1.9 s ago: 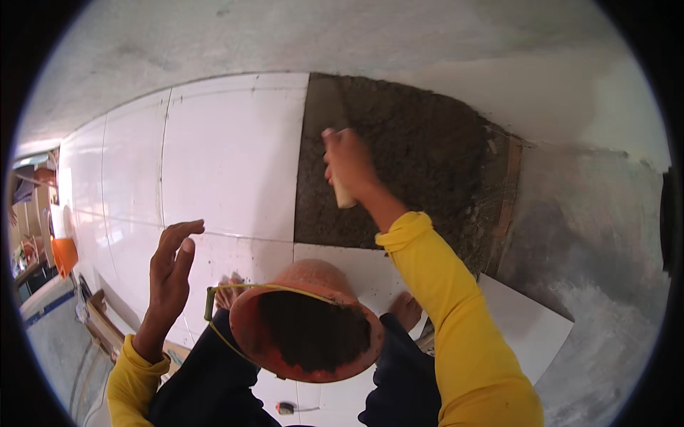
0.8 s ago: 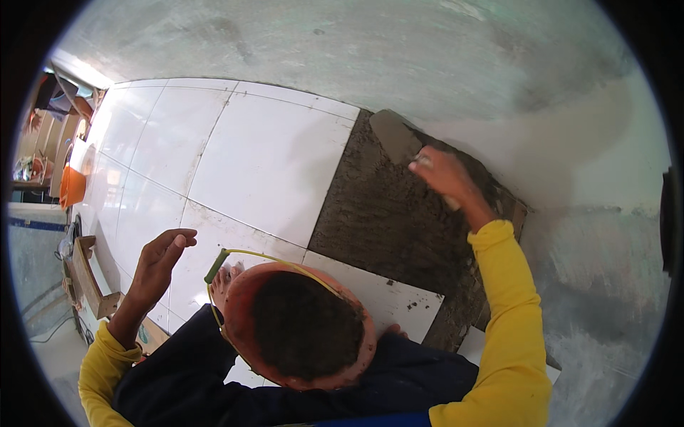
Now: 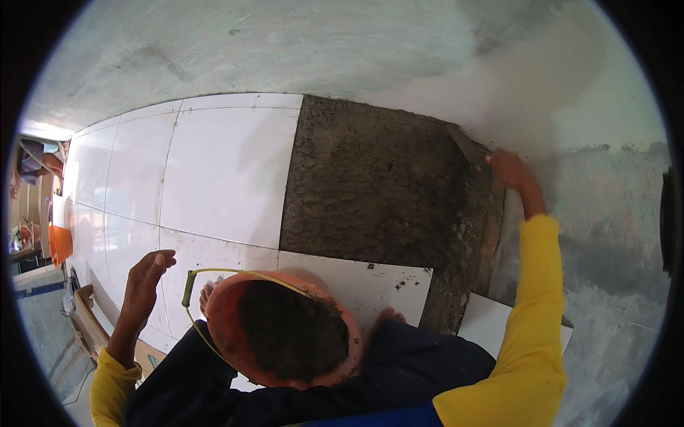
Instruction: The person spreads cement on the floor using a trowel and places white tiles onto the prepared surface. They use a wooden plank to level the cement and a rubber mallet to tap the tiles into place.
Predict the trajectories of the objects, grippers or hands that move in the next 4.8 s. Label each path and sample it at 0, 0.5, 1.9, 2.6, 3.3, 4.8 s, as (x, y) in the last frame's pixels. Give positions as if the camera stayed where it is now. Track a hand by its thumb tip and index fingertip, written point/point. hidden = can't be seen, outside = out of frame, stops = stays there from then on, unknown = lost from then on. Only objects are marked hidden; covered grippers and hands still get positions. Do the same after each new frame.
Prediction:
steel trowel with wooden handle: (476, 153) (461, 165) (452, 165) (480, 174) (432, 167) (348, 144)
left hand: (160, 255)/(171, 256) (160, 257)/(174, 258) (144, 252)/(160, 254) (146, 249)/(163, 251) (131, 258)/(147, 258) (131, 270)/(148, 269)
right hand: (485, 157)/(491, 162) (456, 172)/(455, 186) (457, 174)/(458, 187) (475, 183)/(480, 190) (433, 166)/(431, 179) (353, 157)/(361, 158)

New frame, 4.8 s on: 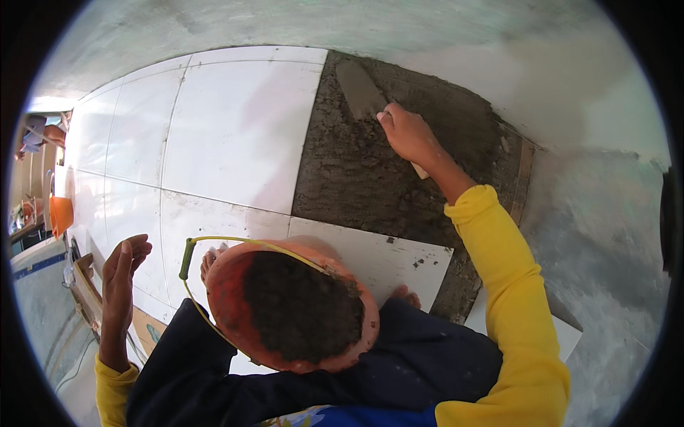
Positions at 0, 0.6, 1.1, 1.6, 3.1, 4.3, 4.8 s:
steel trowel with wooden handle: (372, 106) (434, 181) (466, 182) (371, 138) (340, 327) (469, 214) (400, 263)
orange cement bucket with yellow handle: (292, 305) (292, 305) (293, 305) (293, 305) (342, 316) (289, 299) (289, 299)
left hand: (123, 242)/(143, 240) (163, 244)/(189, 252) (181, 245)/(207, 259) (181, 261)/(208, 267) (257, 284)/(272, 309) (183, 244)/(204, 261) (182, 244)/(204, 259)
right hand: (376, 120)/(385, 121) (446, 199)/(446, 205) (470, 208)/(476, 207) (391, 148)/(403, 144) (349, 352)/(363, 343) (462, 255)/(471, 248) (425, 282)/(428, 272)

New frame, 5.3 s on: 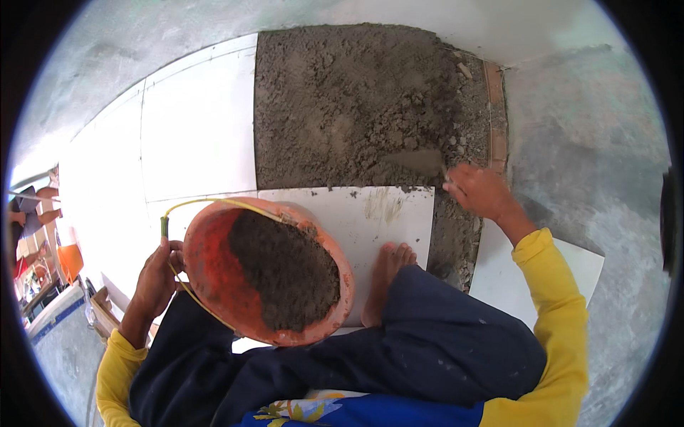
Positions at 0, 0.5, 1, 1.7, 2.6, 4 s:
steel trowel with wooden handle: (427, 164) (423, 142) (413, 130) (402, 166) (412, 141) (305, 256)
orange cement bucket with yellow handle: (268, 271) (268, 271) (270, 270) (271, 270) (271, 269) (300, 265)
left hand: (163, 238)/(187, 249) (163, 237)/(188, 249) (165, 238)/(189, 252) (167, 237)/(191, 249) (167, 244)/(196, 259) (214, 250)/(236, 261)
right hand: (450, 181)/(455, 171) (435, 175)/(440, 171) (416, 164)/(428, 163) (417, 180)/(417, 193) (424, 146)/(424, 164) (327, 275)/(348, 268)

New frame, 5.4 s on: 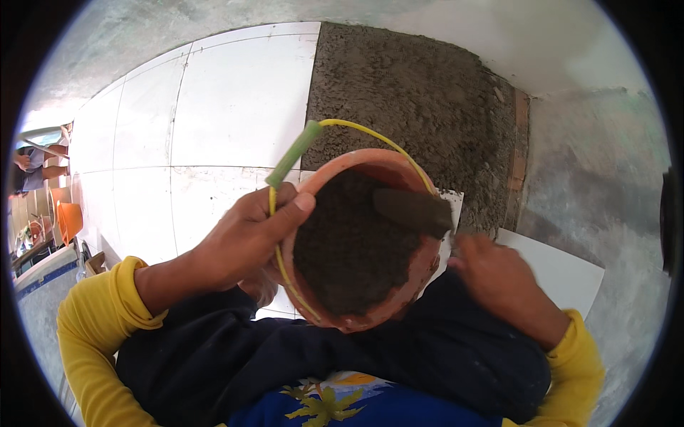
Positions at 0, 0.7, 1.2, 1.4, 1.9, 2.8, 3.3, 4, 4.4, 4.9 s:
steel trowel with wooden handle: (425, 218) (353, 251) (480, 212) (488, 201) (472, 220) (471, 200) (420, 189) (411, 185) (252, 249) (369, 179)
orange cement bucket with yellow handle: (361, 239) (350, 234) (297, 236) (295, 236) (307, 239) (144, 203) (134, 271) (138, 267) stops
left hand: (308, 199)/(295, 230) (275, 199)/(276, 228) (214, 197)/(232, 205) (214, 199)/(229, 209) (176, 188)/(179, 212) (38, 264)/(50, 271) (61, 294)/(67, 296) (67, 269)/(71, 271) (76, 223)/(67, 206) (90, 210)/(85, 192)
right hand: (458, 264)/(465, 248) (373, 279)/(380, 269) (494, 250)/(482, 247) (479, 225)/(482, 221) (475, 249)/(483, 242) (480, 217)/(465, 228) (436, 208)/(425, 222) (425, 219)/(431, 207) (263, 262)/(273, 263) (374, 212)/(380, 213)

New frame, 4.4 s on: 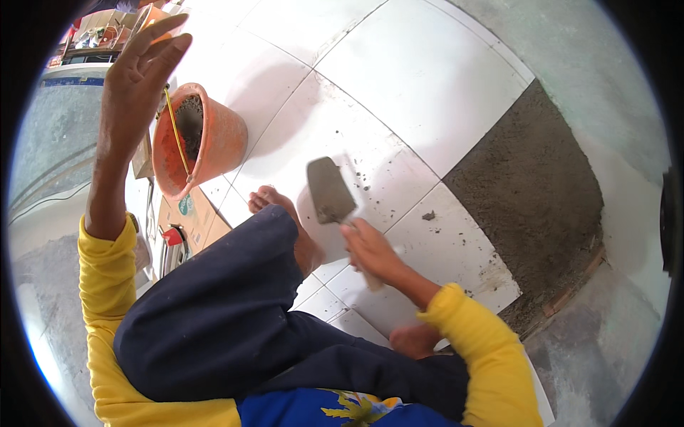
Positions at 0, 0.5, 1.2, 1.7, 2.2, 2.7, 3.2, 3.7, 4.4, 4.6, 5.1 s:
steel trowel with wooden handle: (337, 207) (476, 228) (491, 288) (509, 299) (457, 222) (546, 268) (559, 221) (521, 245) (481, 226) (527, 261) (504, 237)
left hand: (178, 45)/(178, 20) (208, 44)/(213, 21) (398, 29)/(399, 8) (465, 80)/(475, 88) (454, 49)/(457, 80) (307, 72)/(393, 103) (404, 36)/(416, 81) (403, 44)/(416, 82) (420, 55)/(425, 89) (421, 61)/(425, 90) (423, 67)/(429, 95)
right hand: (342, 229)/(344, 233) (462, 257)/(461, 260) (489, 315)/(493, 314) (505, 313)/(492, 313) (445, 246)/(449, 254) (535, 279)/(535, 288) (552, 224)/(540, 223) (518, 255)/(504, 254) (468, 255)/(473, 264) (511, 288)/(520, 286) (507, 267)/(516, 260)

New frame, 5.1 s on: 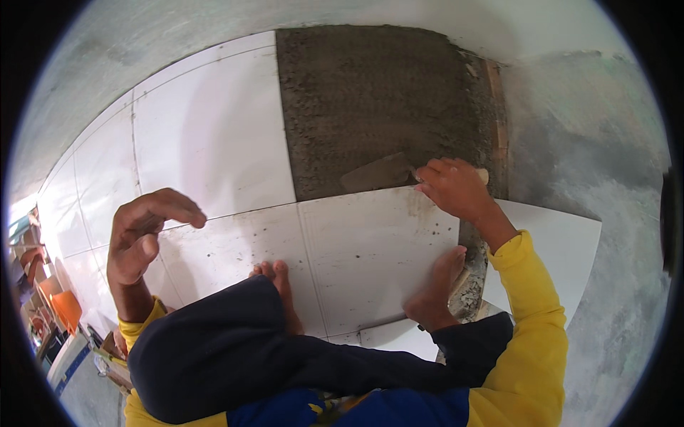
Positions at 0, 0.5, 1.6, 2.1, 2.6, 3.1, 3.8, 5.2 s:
steel trowel with wooden handle: (392, 173) (496, 174) (332, 213) (354, 175) (346, 172) (342, 115) (300, 58) (355, 108)
left hand: (152, 246)/(190, 219) (164, 226)/(197, 203) (149, 227)/(184, 208) (153, 235)/(183, 213) (168, 229)/(198, 210) (163, 231)/(188, 217) (171, 222)/(189, 211) (222, 208)/(221, 194)
right hand: (421, 190)/(422, 177) (516, 196)/(519, 186) (348, 240)/(357, 236) (383, 190)/(387, 179) (372, 188)/(380, 178) (365, 122)/(384, 117) (297, 63)/(310, 79) (364, 130)/(378, 129)

